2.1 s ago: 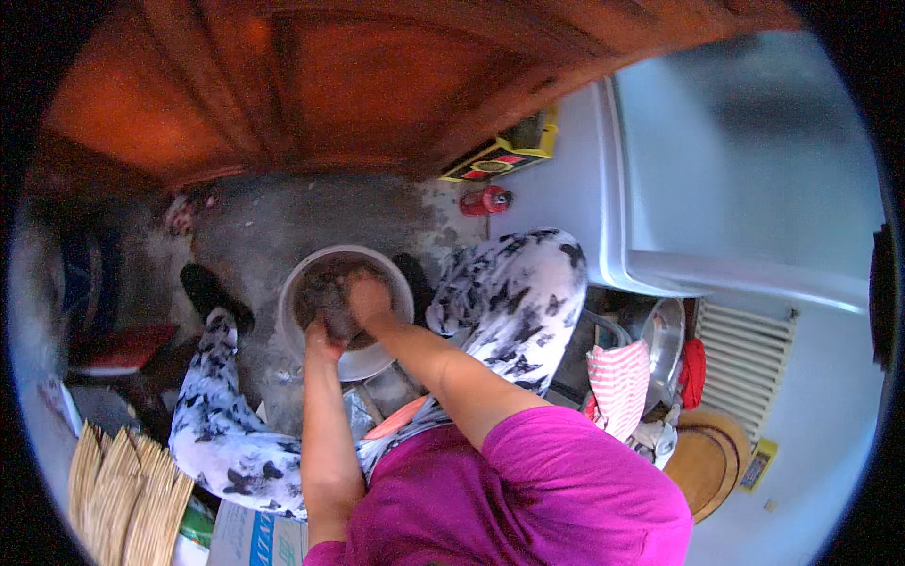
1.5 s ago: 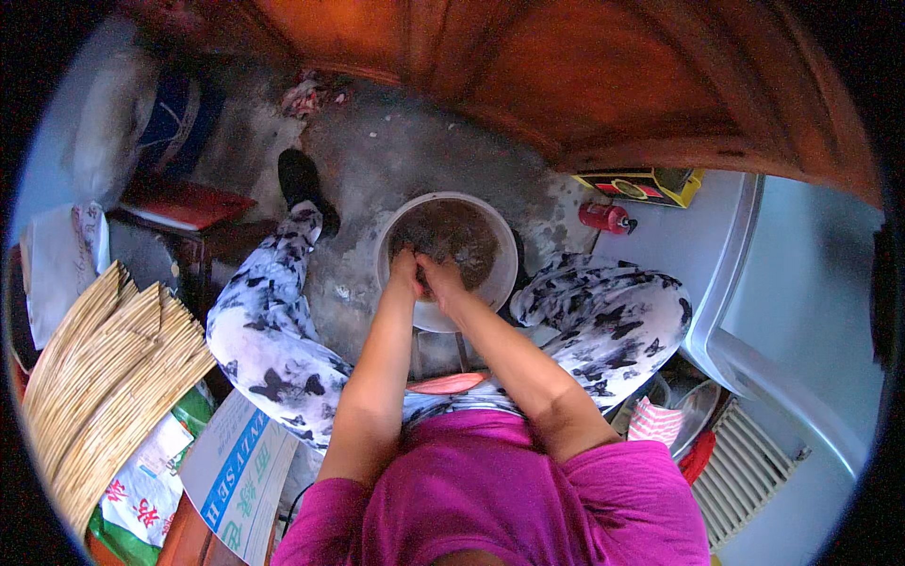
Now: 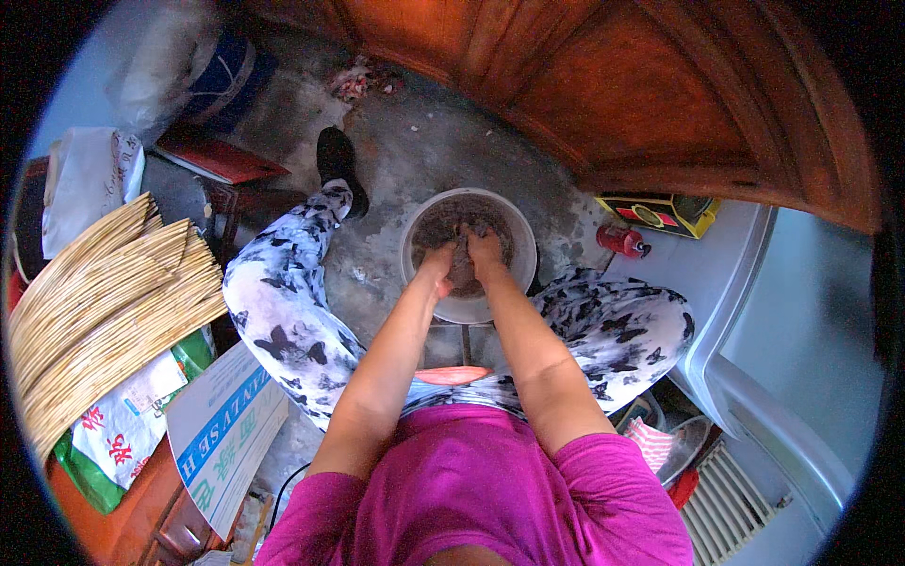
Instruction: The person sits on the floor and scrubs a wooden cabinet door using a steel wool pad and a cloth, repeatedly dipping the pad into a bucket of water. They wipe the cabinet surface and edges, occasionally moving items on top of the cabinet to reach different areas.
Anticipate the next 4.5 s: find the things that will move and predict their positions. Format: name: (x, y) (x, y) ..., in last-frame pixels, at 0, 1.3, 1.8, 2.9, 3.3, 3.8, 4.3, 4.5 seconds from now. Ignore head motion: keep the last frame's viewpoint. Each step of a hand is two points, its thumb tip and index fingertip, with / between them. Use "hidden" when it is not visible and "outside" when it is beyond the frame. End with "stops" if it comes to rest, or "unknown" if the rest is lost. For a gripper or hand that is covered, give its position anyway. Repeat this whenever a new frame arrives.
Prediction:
gray cloth: (461, 266) (429, 267) (433, 250) (443, 268) (441, 288) (419, 264) (445, 267) (450, 269)
left hand: (441, 238)/(456, 240) (414, 222)/(423, 225) (420, 221)/(416, 224) (446, 219)/(441, 246) (455, 220)/(452, 241) (416, 223)/(421, 227) (451, 218)/(448, 241) (453, 217)/(452, 248)
right hand: (456, 223)/(461, 227) (429, 250)/(445, 225) (425, 276)/(433, 219) (422, 288)/(425, 281) (421, 287)/(423, 288) (427, 287)/(432, 227) (424, 285)/(437, 276) (428, 290)/(433, 289)

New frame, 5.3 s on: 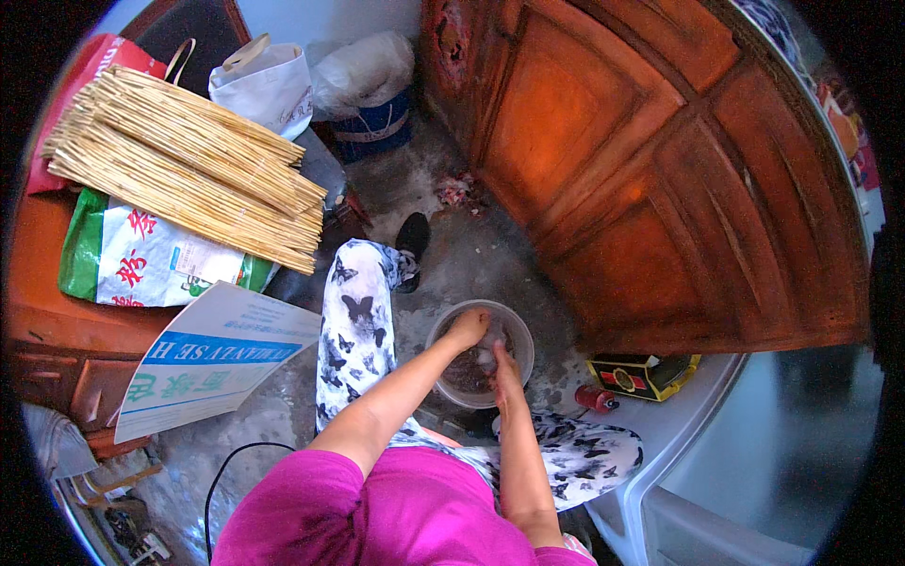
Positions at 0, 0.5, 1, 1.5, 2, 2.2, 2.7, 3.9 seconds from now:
gray cloth: (489, 350) (533, 331) (527, 327) (607, 258) (723, 78) (557, 128) (488, 168) (525, 183)
white plastic bucket: (479, 354) (479, 354) (479, 354) (479, 354) (479, 354) (479, 354) (497, 366) (551, 350)
left hand: (490, 316)/(492, 317) (511, 304)/(496, 317) (510, 248)/(510, 278) (575, 248)/(595, 248) (595, 217)/(593, 196) (530, 152)/(557, 160) (490, 147)/(500, 161) (520, 162)/(529, 175)
right hand: (500, 340)/(490, 346) (528, 348)/(549, 351) (564, 336)/(569, 331) (596, 261)/(616, 238) (701, 93)/(710, 67) (557, 126)/(558, 105) (539, 364)/(556, 349) (590, 316)/(595, 306)

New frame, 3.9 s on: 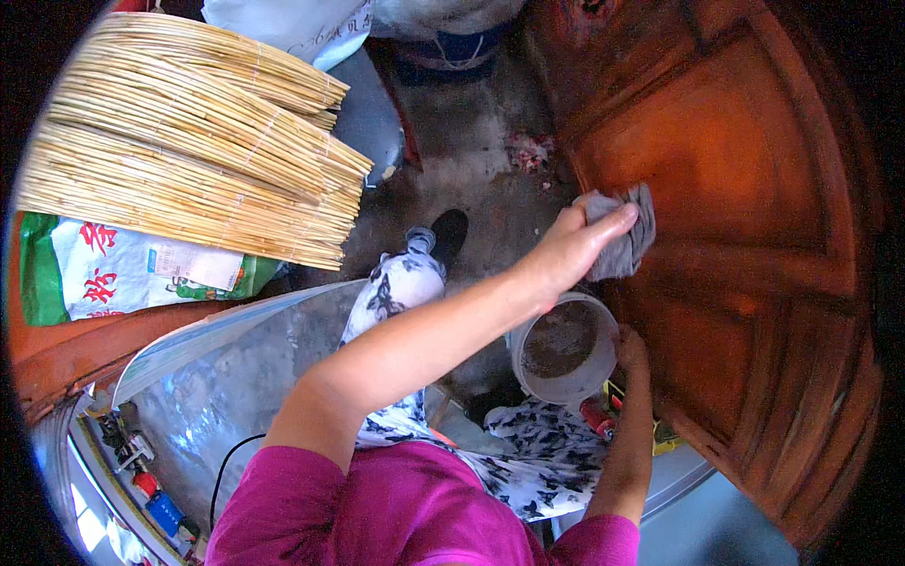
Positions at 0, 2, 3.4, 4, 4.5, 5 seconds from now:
gray cloth: (622, 232) (837, 267) (596, 372) (583, 389) (572, 381) (581, 390)
steel wool pad: hidden hidden (578, 345) (588, 360) (596, 371) (592, 376)
left hand: (630, 210)/(627, 215) (515, 348)/(518, 338) (579, 358)/(581, 333) (599, 363)/(601, 350) (611, 358)/(603, 346) (597, 349)/(609, 369)
right hand: (612, 328)/(619, 317) (849, 254)/(865, 235) (618, 373)/(606, 359) (607, 379)/(597, 362) (604, 369)/(588, 352) (613, 371)/(603, 360)

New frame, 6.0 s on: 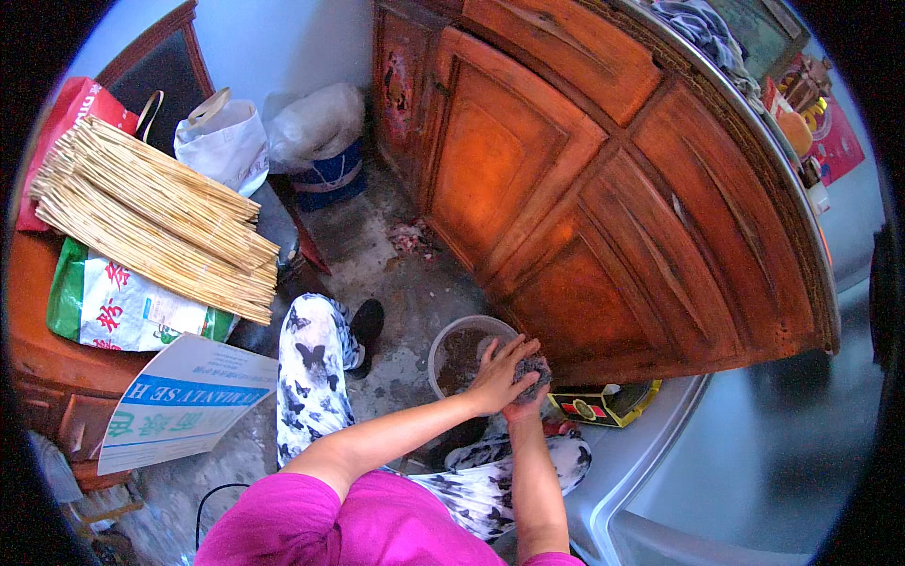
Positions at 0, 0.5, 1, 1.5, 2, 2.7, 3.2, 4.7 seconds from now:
gray cloth: (525, 392) (512, 371) (515, 373) (555, 152) (549, 130) (512, 100) (510, 102) (501, 99)
steel wool pad: (532, 372) (508, 344) (518, 347) (478, 273) (461, 232) (400, 56) (414, 107) (426, 141)
left hand: (535, 372)/(535, 341) (512, 340)/(516, 323) (519, 353)/(533, 316) (482, 269)/(484, 252) (466, 237)/(458, 211) (410, 62)/(390, 43) (421, 113)/(408, 97) (420, 157)/(426, 138)
right hand: (546, 363)/(527, 339) (538, 357)/(515, 342) (534, 357)/(519, 344) (546, 151)/(553, 106) (566, 155)/(536, 97) (521, 114)/(506, 72) (513, 110)/(506, 75) (504, 106)/(499, 74)

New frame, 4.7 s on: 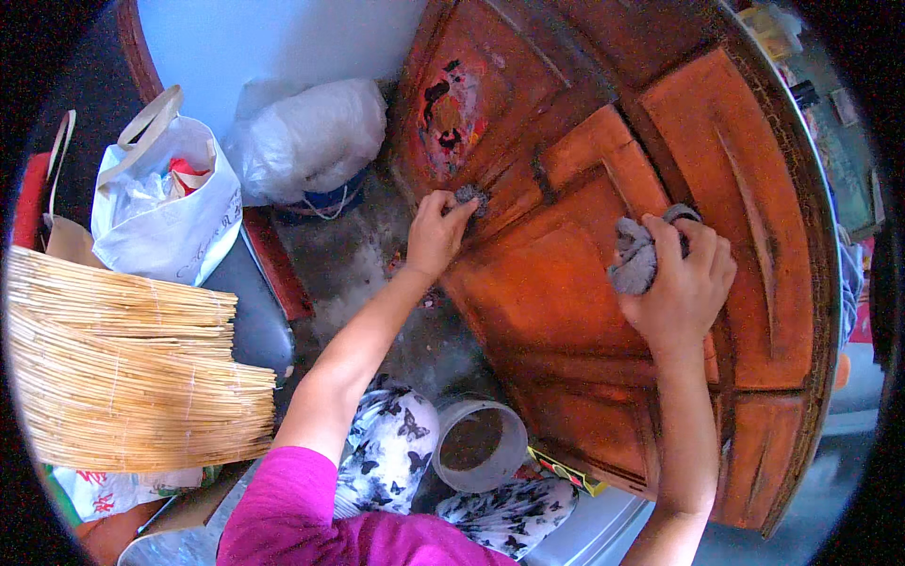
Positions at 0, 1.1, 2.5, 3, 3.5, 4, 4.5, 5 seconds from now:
gray cloth: (636, 253) (638, 261) (626, 255) (630, 261) (631, 280) (632, 284) (635, 270) (637, 276)
steel wool pad: (471, 200) (536, 11) (520, 3) (590, 85) outside outside outside outside
left hand: (458, 218)/(474, 197) (517, 14)/(538, 3) (525, 16)/(525, 11) (577, 88)/(584, 80) outside outside (503, 12)/(510, 8) outside
right hand: (632, 256)/(652, 220) (634, 267)/(655, 227) (628, 265)/(647, 225) (630, 269)/(648, 229) (636, 289)/(654, 243) (631, 294)/(656, 245) (636, 276)/(659, 231) (638, 280)/(662, 238)

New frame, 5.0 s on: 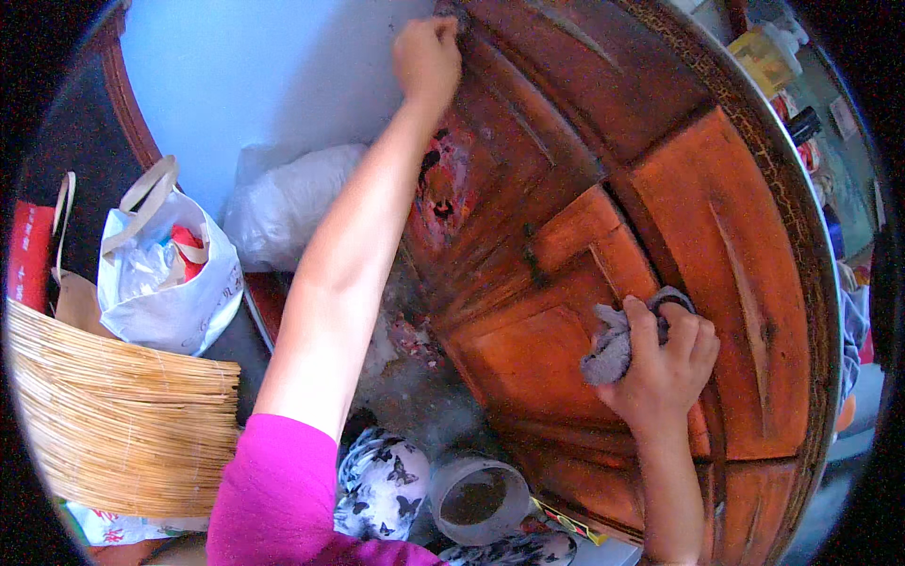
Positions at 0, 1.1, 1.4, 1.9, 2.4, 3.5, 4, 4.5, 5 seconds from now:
gray cloth: (611, 342) (612, 336) (602, 321) (595, 320) (585, 307) (576, 313) (589, 307) stops
steel wool pad: (451, 20) (595, 162) (571, 136) (561, 161) (506, 190) (511, 189) (505, 200) (517, 181) (548, 167)
left hand: (452, 27)/(449, 22) (577, 183)/(593, 175) (555, 155)/(564, 146) (543, 178)/(559, 170) (483, 217)/(506, 204) (506, 210)/(511, 202) (494, 214)/(508, 206) (519, 204)/(521, 194) (530, 191)/(536, 180)
right hand: (614, 345)/(636, 305) (618, 345)/(637, 306) (612, 333)/(628, 292) (606, 334)/(623, 298) (595, 320)/(616, 289) (581, 334)/(605, 300) (592, 320)/(618, 291) (590, 319)/(615, 284) (594, 320)/(614, 283)

